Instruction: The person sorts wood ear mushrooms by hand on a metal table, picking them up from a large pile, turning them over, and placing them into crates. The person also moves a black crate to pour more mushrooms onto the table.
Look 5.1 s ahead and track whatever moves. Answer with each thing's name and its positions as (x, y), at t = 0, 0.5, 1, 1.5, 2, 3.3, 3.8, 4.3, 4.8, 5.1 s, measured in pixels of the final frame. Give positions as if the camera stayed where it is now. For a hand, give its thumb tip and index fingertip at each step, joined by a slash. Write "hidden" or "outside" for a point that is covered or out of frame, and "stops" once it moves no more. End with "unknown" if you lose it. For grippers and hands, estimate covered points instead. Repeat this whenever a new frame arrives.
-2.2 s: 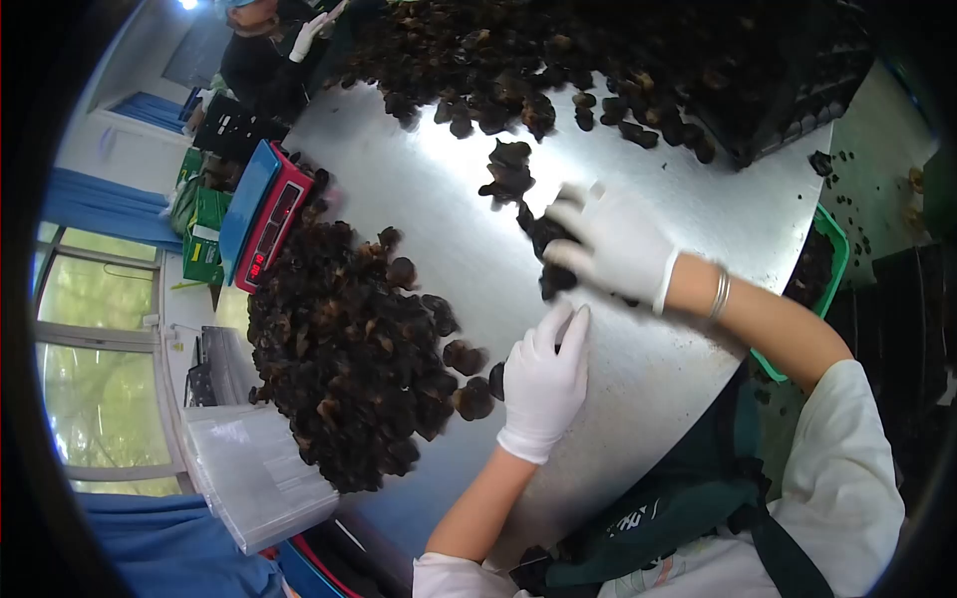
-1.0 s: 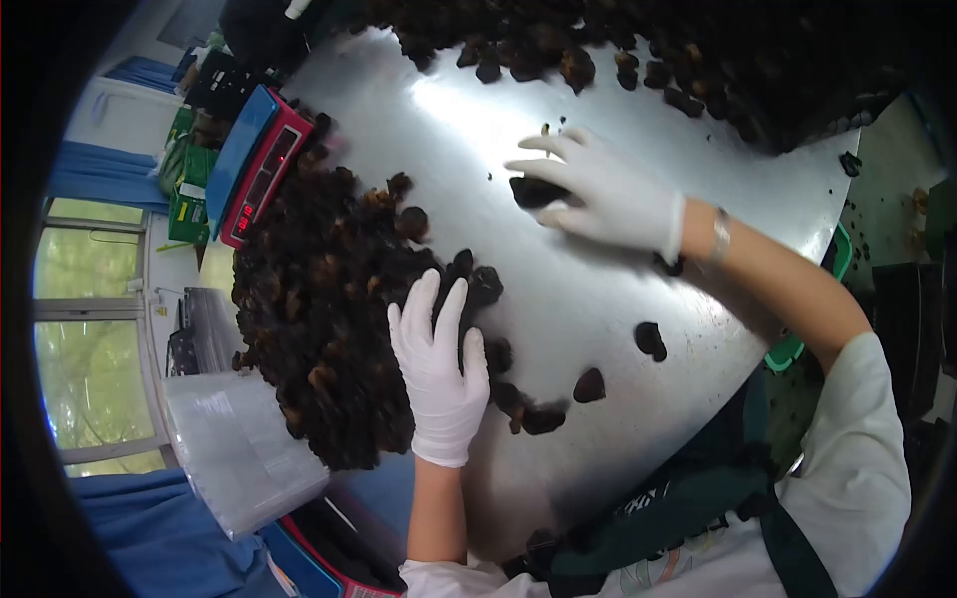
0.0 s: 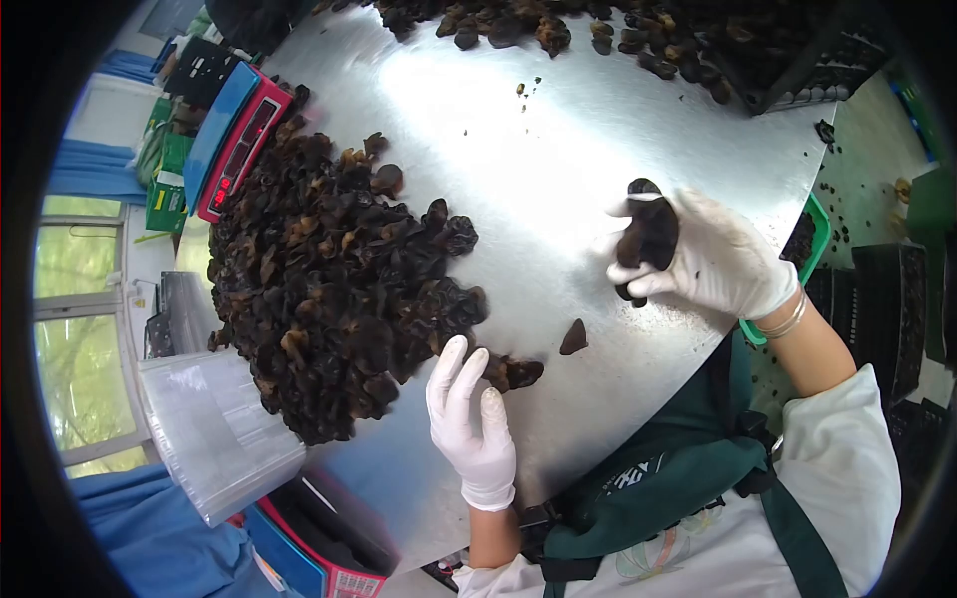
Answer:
round black wood ear mushroom: (643, 190) (643, 190) (646, 214) hidden hidden hidden hidden hidden hidden hidden
curled black wood ear mushroom: (632, 293) (632, 293) (632, 293) (632, 293) (632, 293) (632, 293) (632, 293) (448, 313) (416, 326) (416, 326)
left hand: (496, 382)/(483, 351) (476, 380)/(465, 351) (635, 372)/(638, 326) (497, 353)/(499, 320) (476, 385)/(475, 362) (453, 386)/(454, 363) (566, 419)/(576, 383) (407, 347)/(417, 316) (330, 338)/(317, 301) (325, 339)/(314, 303)
right hand: (681, 184)/(609, 210) (752, 247)/(767, 185) (646, 220)/(636, 206) (549, 247)/(521, 239) (497, 110)/(501, 63) (832, 152)/(849, 132) (800, 229)/(792, 206) (339, 249)/(338, 190) (283, 279)/(273, 233) outside

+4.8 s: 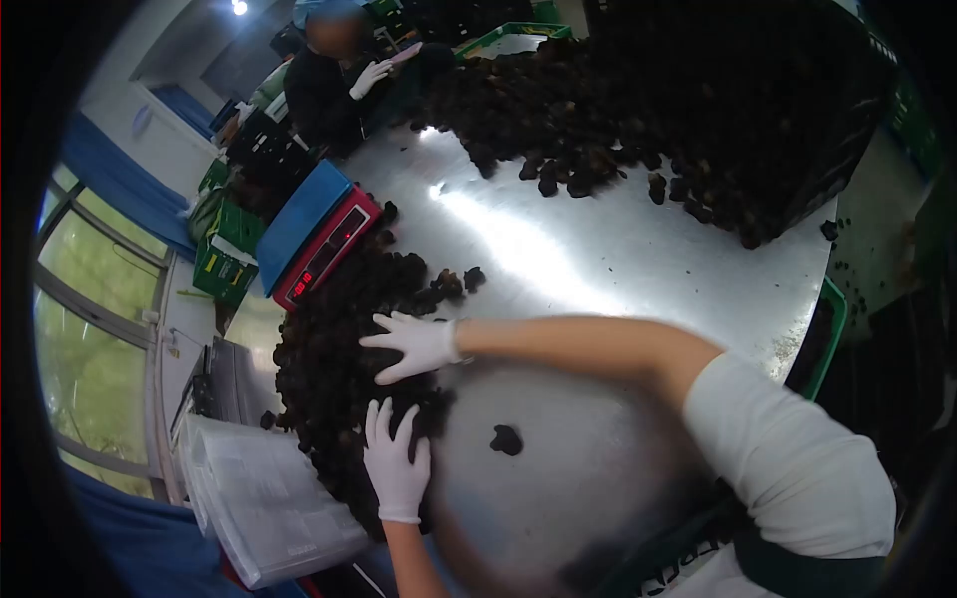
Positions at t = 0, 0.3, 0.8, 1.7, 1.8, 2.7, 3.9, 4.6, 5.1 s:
oval black wood ear mushroom: hidden hidden hidden (694, 308) (671, 398) stops
left hand: (420, 442)/(413, 408) (433, 442)/(428, 411) (440, 332)/(420, 293) (637, 366)/(640, 318) (626, 401)/(631, 354) (622, 463)/(622, 431) stops
right hand: (381, 384)/(366, 339) (552, 100)/(555, 86) (565, 143)/(557, 123) (698, 302)/(688, 252) (705, 350)/(691, 307) (820, 297)/(830, 269) (712, 403)/(703, 379) (687, 288)/(684, 254) (705, 384)/(702, 376)

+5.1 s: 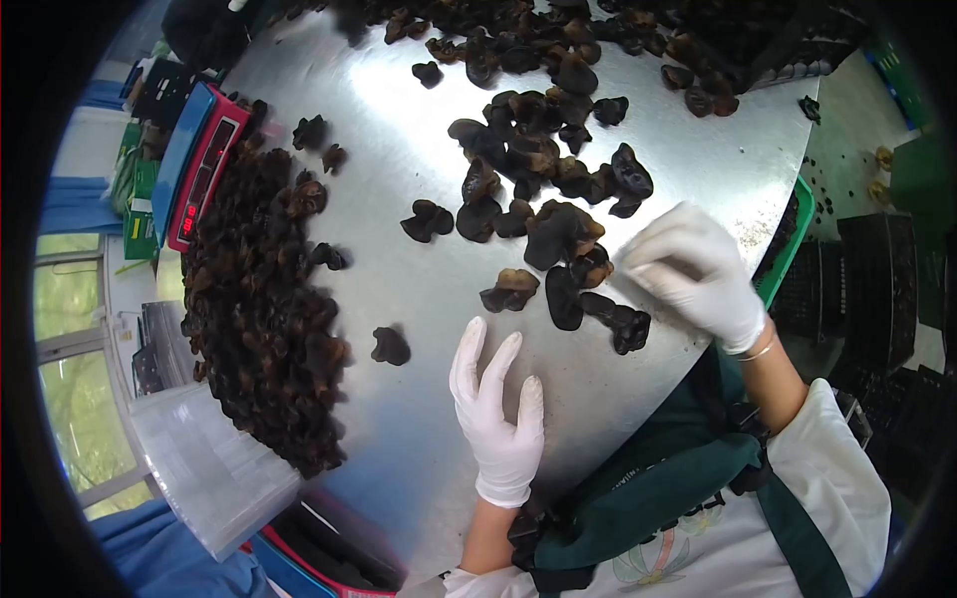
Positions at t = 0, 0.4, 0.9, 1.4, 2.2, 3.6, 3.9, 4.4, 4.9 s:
oval black wood ear mushroom: (562, 298) (562, 298) (562, 298) (562, 298) (562, 298) (562, 298) (562, 298) (576, 357) hidden
tan wood ear mushroom: (510, 290) (510, 290) (480, 276) (491, 311) (489, 309) hidden hidden hidden hidden
broad dark wood ear mushroom: (555, 233) (555, 233) (587, 216) (620, 246) (664, 292) (664, 292) (664, 292) hidden hidden
left hand: (528, 382)/(514, 338) (532, 378)/(516, 333) (500, 248)/(495, 220) (471, 305)/(472, 301) (463, 319)/(462, 309) (502, 393)/(482, 352) (498, 387)/(483, 352) (579, 350)/(588, 302) (497, 394)/(501, 362)
right hand: (639, 272)/(634, 261) (619, 279)/(601, 256) (604, 236)/(579, 194) (610, 236)/(576, 221) (515, 200)/(527, 155) (573, 257)/(574, 239) (827, 148)/(822, 132) (581, 283)/(549, 269) (578, 336)/(528, 264)

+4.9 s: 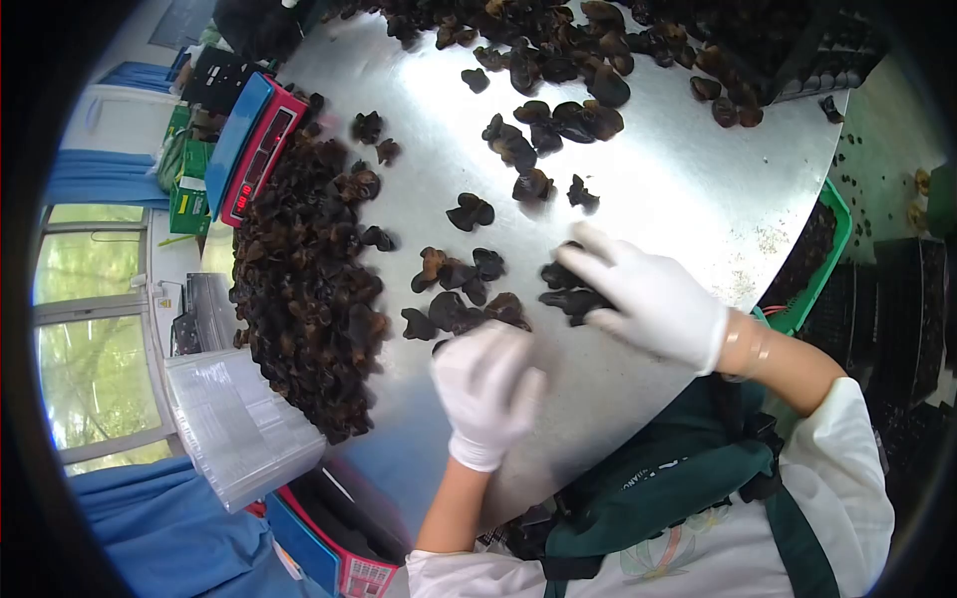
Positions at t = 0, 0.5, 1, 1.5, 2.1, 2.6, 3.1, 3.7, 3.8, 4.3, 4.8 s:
glossy cupped wood ear mushroom: hidden hidden hidden hidden hidden hidden hidden (725, 275) (725, 275) (712, 278) (647, 337)
ruffled brown wood ear mushroom: hidden hidden hidden hidden hidden hidden (536, 288) (536, 288) (536, 288) (571, 319) (546, 338)
left hand: (519, 371)/(523, 339) (446, 305)/(434, 269) (413, 332)/(397, 285) (562, 420)/(572, 391) (442, 269)/(432, 236) (388, 261)/(382, 235) (529, 256)/(517, 203) (485, 311)/(471, 256) (533, 299)/(530, 243) (569, 321)/(580, 286) (551, 345)/(547, 282)
right hand: (598, 325)/(556, 254) (506, 276)/(484, 244) (529, 264)/(490, 253) (554, 290)/(489, 198) (371, 259)/(363, 247) (657, 81)/(647, 48) (690, 113)/(666, 104) (701, 177)/(691, 157) (726, 195)/(719, 172) (714, 214)/(711, 166) (688, 248)/(687, 191)

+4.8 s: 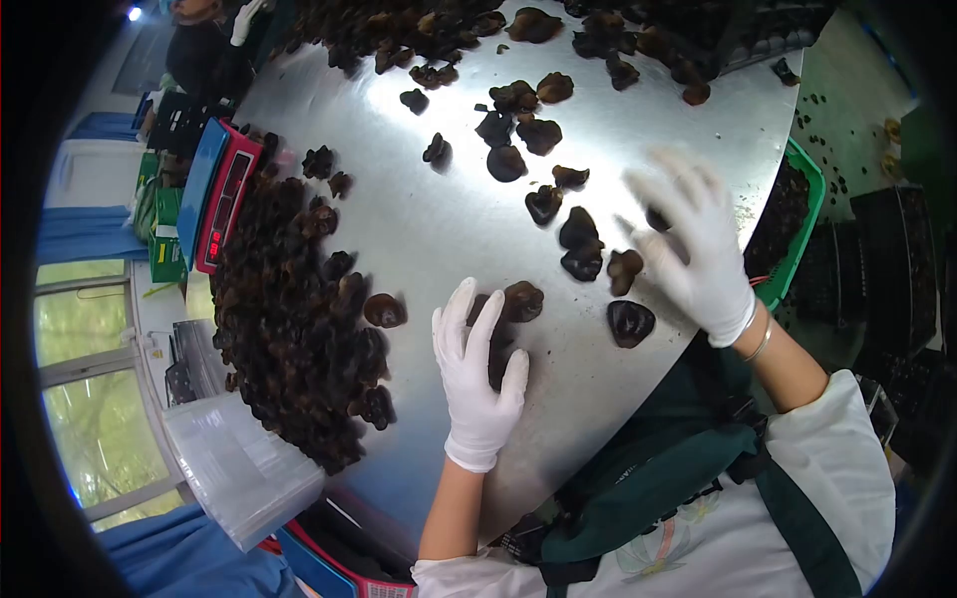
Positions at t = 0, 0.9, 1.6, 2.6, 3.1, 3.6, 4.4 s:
folded black wood ear mushroom: (505, 163) (505, 163) (505, 163) (510, 163) (492, 168) (396, 245) (454, 234)
left hand: (516, 357)/(501, 297) (455, 402)/(426, 364) (556, 417)/(576, 399) (490, 135)/(476, 111) (495, 175)/(488, 152) (409, 247)/(389, 226) (442, 242)/(443, 211)
right hand: (640, 243)/(629, 185) (801, 145)/(799, 113) (433, 333)/(425, 297) (622, 50)/(596, 37) (595, 136)/(565, 110) (638, 234)/(640, 223) (575, 344)/(568, 343)

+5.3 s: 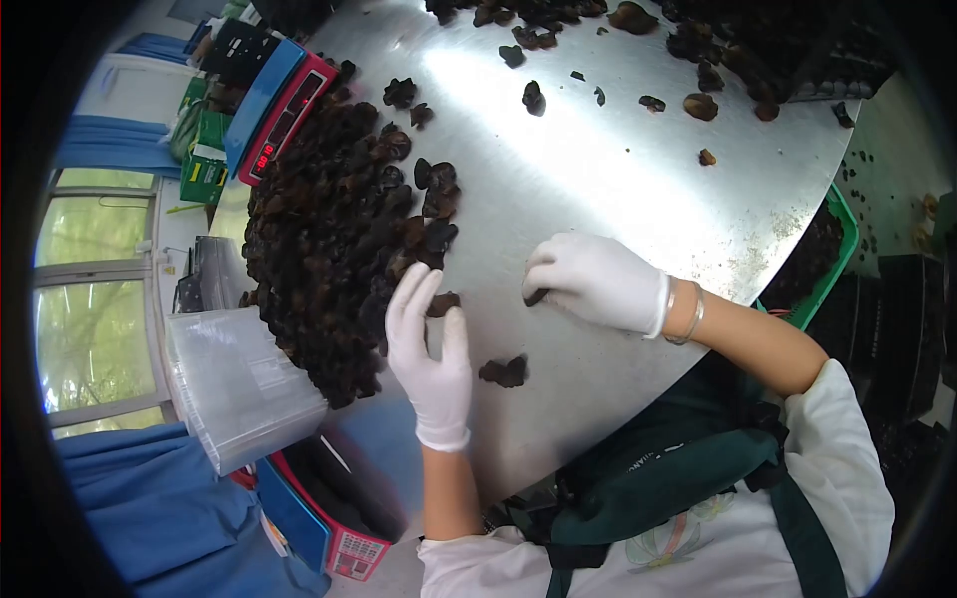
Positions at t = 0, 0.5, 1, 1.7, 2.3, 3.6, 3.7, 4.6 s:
reddish brown wood ear mushroom: (535, 295) (610, 366) (618, 385) (628, 332) hidden hidden hidden hidden
left hand: (446, 317)/(433, 272) (594, 373)/(575, 354) (593, 389)/(595, 393) (601, 350)/(600, 329) (465, 269)/(450, 230) (554, 80)/(498, 52) (522, 41)/(470, 32) (535, 40)/(533, 26)
right hand: (551, 295)/(527, 289) (614, 337)/(616, 298) (648, 320)/(637, 307) (624, 351)/(605, 288) (510, 171)/(496, 127) (616, 27)/(599, 2) outside (595, 38)/(585, 15)

